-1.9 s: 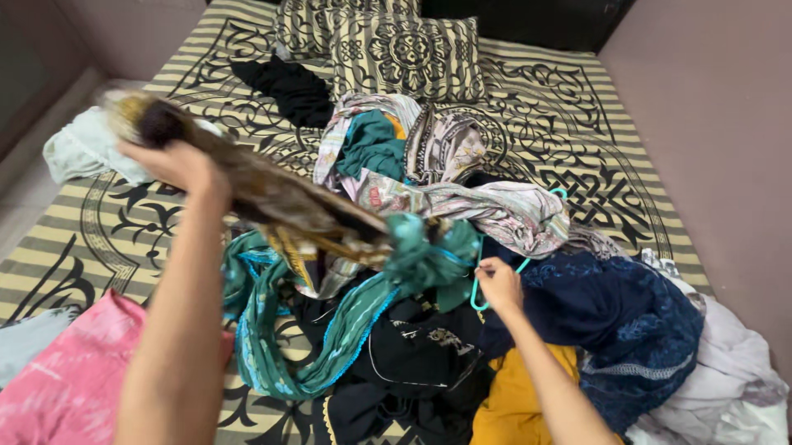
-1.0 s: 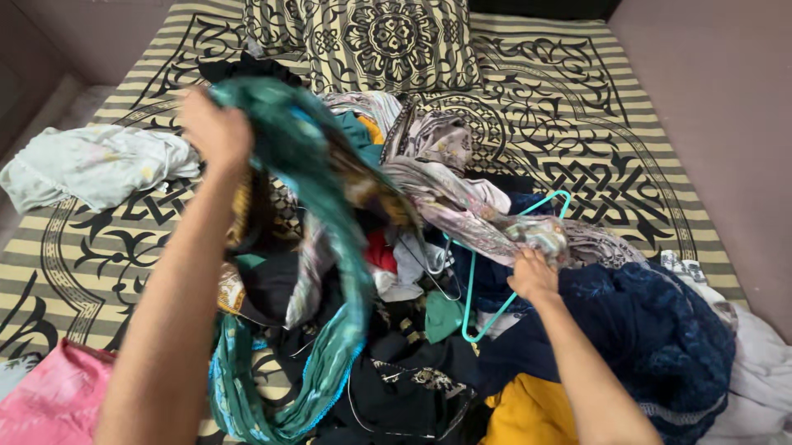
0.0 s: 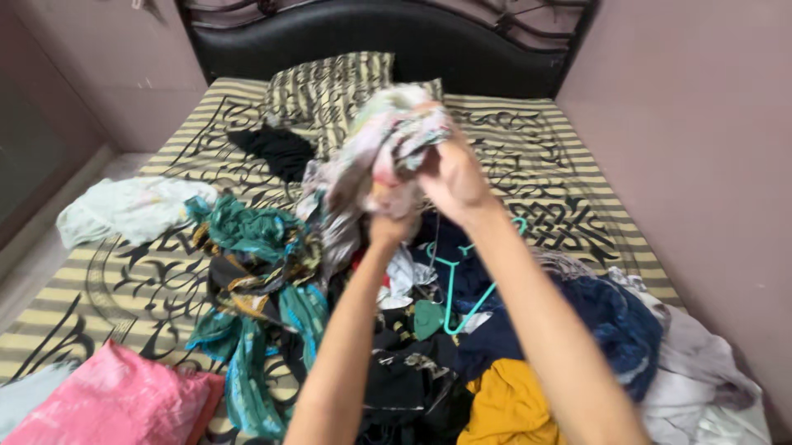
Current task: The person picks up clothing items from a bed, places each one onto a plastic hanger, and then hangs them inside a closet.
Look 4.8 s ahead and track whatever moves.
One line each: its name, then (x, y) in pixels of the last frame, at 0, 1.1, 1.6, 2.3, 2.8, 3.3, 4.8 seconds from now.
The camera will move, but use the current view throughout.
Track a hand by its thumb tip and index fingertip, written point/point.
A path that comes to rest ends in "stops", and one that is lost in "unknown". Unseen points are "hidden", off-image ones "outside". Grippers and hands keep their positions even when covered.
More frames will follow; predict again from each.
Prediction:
pastel floral garment: (377, 155) (453, 145) (383, 165) (394, 245) (177, 295) (122, 417) (122, 417)
pale lavender garment: (693, 365) (693, 365) (693, 365) (693, 365) (693, 365) (693, 365) (726, 234)
mauve patterned scarf: (563, 266) (563, 266) (563, 266) (563, 266) (563, 266) (563, 266) (647, 279)
left hand: (433, 221)/(415, 189) (388, 144)/(397, 136) (383, 160)/(370, 123) (350, 248)/(336, 222) (126, 310)/(99, 291) (295, 312)/(285, 292) (696, 230)/(686, 214)
right hand: (426, 131)/(415, 118) (544, 90)/(542, 75) (432, 224)/(446, 181) (393, 242)/(389, 230) (325, 316)/(326, 297) (341, 327)/(345, 316) (675, 283)/(731, 270)

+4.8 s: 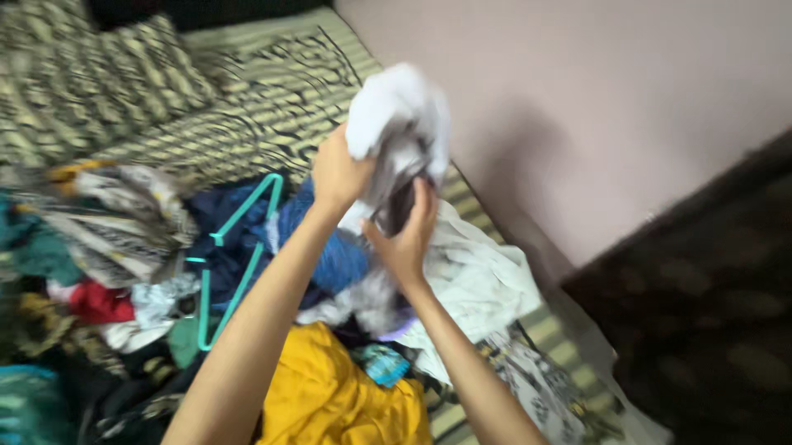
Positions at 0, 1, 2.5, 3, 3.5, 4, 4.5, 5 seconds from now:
pale lavender garment: (396, 142) outside outside stops
mauve patterned scarf: (390, 204) outside outside stops
light pink garment: hidden hidden (61, 284) (50, 272) outside outside outside outside
left hand: (377, 144)/(369, 127) outside (78, 293)/(72, 282) (66, 259)/(86, 269) outside outside unknown
right hand: (370, 216)/(414, 181) outside (87, 293)/(88, 291) (84, 283)/(68, 256) (29, 229)/(6, 215) unknown

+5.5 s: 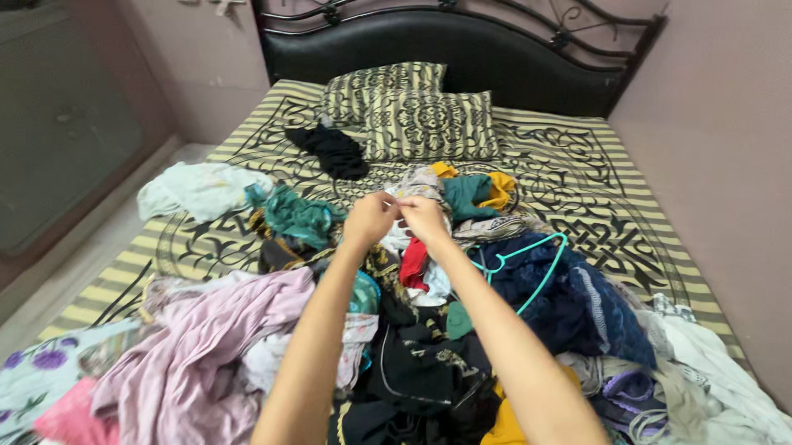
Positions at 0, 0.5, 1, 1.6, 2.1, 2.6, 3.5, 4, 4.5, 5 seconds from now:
mustard yellow pants: (499, 189) (499, 189) (499, 189) (449, 187) (465, 55) (496, 22) (478, 237) (445, 320) (431, 324) (443, 315)
left hand: (396, 208)/(394, 203) (453, 191)/(450, 187) (448, 198)/(451, 178) (441, 241)/(439, 236) (493, 118)/(454, 88) (468, 126)/(465, 117) (403, 171)/(371, 135) (407, 180)/(403, 191) (424, 194)/(397, 172) (355, 191)/(344, 181)
right hand: (402, 207)/(395, 207) (470, 196)/(473, 191) (459, 190)/(457, 180) (454, 202)/(453, 199) (500, 9)/(483, 5) outside (460, 206)/(456, 176) (508, 249)/(505, 172) (486, 245)/(482, 222) (518, 230)/(517, 211)

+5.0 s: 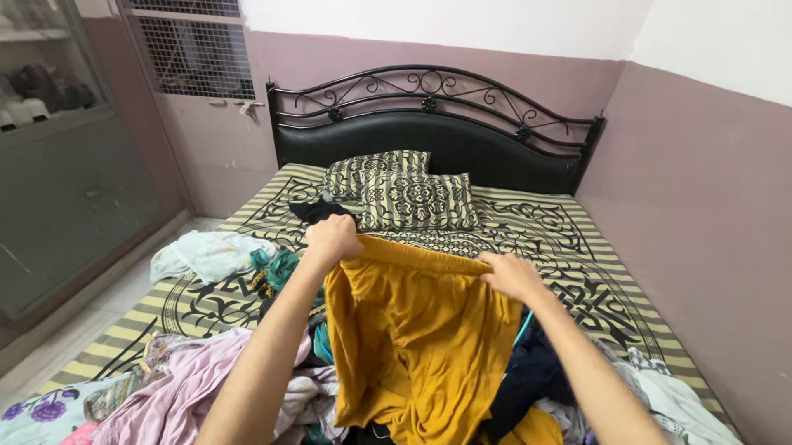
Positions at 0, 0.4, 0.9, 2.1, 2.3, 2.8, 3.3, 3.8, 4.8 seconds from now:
mustard yellow pants: (421, 334) (416, 329) (446, 332) (462, 275) (453, 293) (427, 220) (437, 130) (452, 200) (407, 338)
left hand: (354, 242)/(346, 236) (364, 228)/(355, 223) (354, 252)/(359, 245) (418, 268)/(413, 264) (411, 269)/(408, 277) (383, 171)/(383, 167) (357, 85)/(360, 73) (383, 118)/(375, 139) (381, 355)/(382, 361)
right hand: (482, 274)/(481, 259) (511, 278)/(506, 270) (591, 227)/(586, 209) (511, 163)/(513, 138) (494, 190)/(493, 173) (508, 102)/(507, 86) outside outside (441, 300)/(448, 308)

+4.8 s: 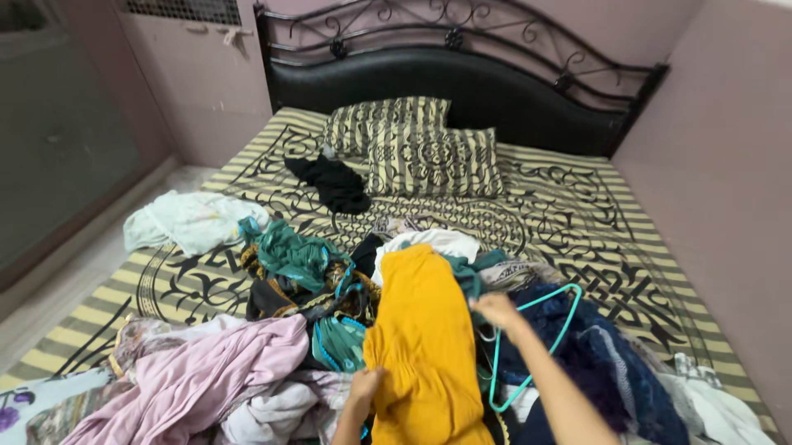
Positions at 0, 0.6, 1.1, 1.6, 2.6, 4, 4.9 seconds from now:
mustard yellow pants: (423, 346) (417, 355) (433, 361) (478, 322) (384, 355) (435, 352) (440, 391)
turquoise plastic hanger: (526, 336) (526, 336) (526, 336) (526, 336) (532, 338) (424, 314) (433, 346)
left hand: (391, 365)/(391, 368) (397, 316)/(413, 319) (371, 268)/(361, 277) (426, 274)/(408, 240) (399, 329)/(389, 327) (458, 325)/(457, 311) (450, 334)/(439, 336)
right hand: (467, 302)/(474, 311) (440, 346)/(427, 360) (492, 293)/(483, 289) (577, 303)/(572, 259) (480, 342)/(483, 336) (459, 379)/(473, 393) (454, 337)/(453, 330)

